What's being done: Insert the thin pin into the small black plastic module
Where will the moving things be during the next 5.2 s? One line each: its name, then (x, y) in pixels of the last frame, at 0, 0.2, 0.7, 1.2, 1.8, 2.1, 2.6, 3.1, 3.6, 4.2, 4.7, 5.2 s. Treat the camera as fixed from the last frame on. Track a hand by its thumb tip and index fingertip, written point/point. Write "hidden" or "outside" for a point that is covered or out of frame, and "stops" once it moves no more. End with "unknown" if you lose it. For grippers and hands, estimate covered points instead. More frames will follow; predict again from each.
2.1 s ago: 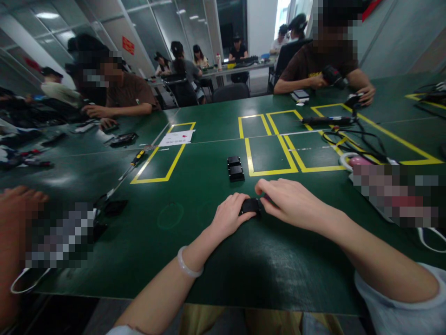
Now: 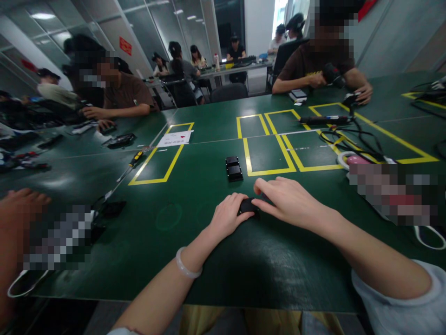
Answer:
right hand: (256, 199)/(260, 197) (260, 198)/(258, 195) (260, 197)/(259, 198) (264, 181)/(265, 182) (262, 184)/(263, 183) (259, 187)/(261, 188) (256, 186)/(264, 185) (252, 186)/(255, 186) stops

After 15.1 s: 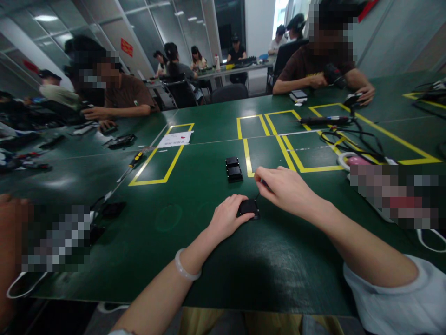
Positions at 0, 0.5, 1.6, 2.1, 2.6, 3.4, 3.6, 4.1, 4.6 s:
thin metal pin tool: (259, 194) (260, 193) (260, 189) (262, 181) (267, 185) (253, 196) (252, 198) (249, 201) (245, 211)
left hand: (253, 215)/(249, 202) (254, 215)/(249, 203) (252, 214)/(249, 201) (250, 213)/(247, 200) (248, 211)/(245, 198) (250, 214)/(247, 201) (250, 215)/(247, 201) (233, 206)/(241, 194) (242, 206)/(243, 206)
right hand: (259, 183)/(259, 185) (261, 181)/(260, 183) (262, 178)/(261, 180) (261, 177)/(264, 176) (271, 181)/(276, 182) (256, 214)/(252, 196) (255, 215)/(250, 199) (256, 211)/(249, 198) (253, 216)/(246, 205)

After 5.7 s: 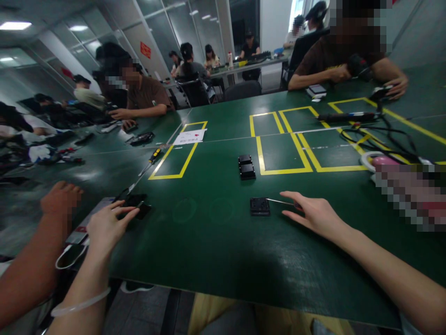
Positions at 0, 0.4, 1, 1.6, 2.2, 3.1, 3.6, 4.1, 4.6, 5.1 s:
small black plastic module: (260, 207) (260, 207) (260, 207) (260, 207) (260, 206) hidden hidden (151, 200) stops
thin metal pin tool: (282, 202) (283, 202) (283, 202) (283, 200) (287, 195) (287, 195) (286, 192) (289, 186) stops
flat black cover plate: (133, 202) (114, 223) (117, 223) (118, 221) (127, 222) stops
small black plastic module: (247, 171) (247, 171) (247, 171) (247, 171) (247, 171) (247, 171) (247, 171) (247, 170) (252, 178) (254, 188)
left hand: (138, 210)/(134, 210) (121, 220)/(119, 225) (119, 222)/(114, 224) (127, 218)/(121, 212) (261, 215)/(265, 194) unknown
right hand: (286, 213)/(280, 196) (287, 212)/(281, 196) (288, 212)/(282, 196) (287, 210)/(282, 194) (288, 206)/(284, 194) (289, 204)/(285, 195) (289, 202)/(284, 194) (298, 197)/(297, 196) (296, 194)/(292, 193) (301, 189)/(296, 186)

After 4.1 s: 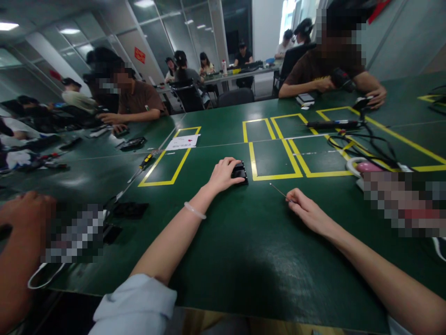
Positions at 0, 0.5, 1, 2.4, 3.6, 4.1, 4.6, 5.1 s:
thin metal pin tool: (281, 192) (279, 190) (282, 190) (273, 219) (270, 214) hidden hidden hidden
small black plastic module: (240, 176) (245, 184) (246, 194) (260, 223) stops
left hand: (243, 180)/(241, 162) (251, 192)/(251, 170) (250, 201)/(247, 189) (266, 231)/(262, 217) (265, 231)/(262, 215) (265, 230)/(262, 216) (266, 231)/(262, 215) (264, 228)/(261, 213)
right hand: (289, 202)/(288, 202) (287, 200)/(283, 199) (291, 196)/(287, 192) (276, 209)/(284, 214) (269, 208)/(268, 207) (270, 208)/(271, 210) (270, 209)/(271, 209) (271, 209)/(270, 206)

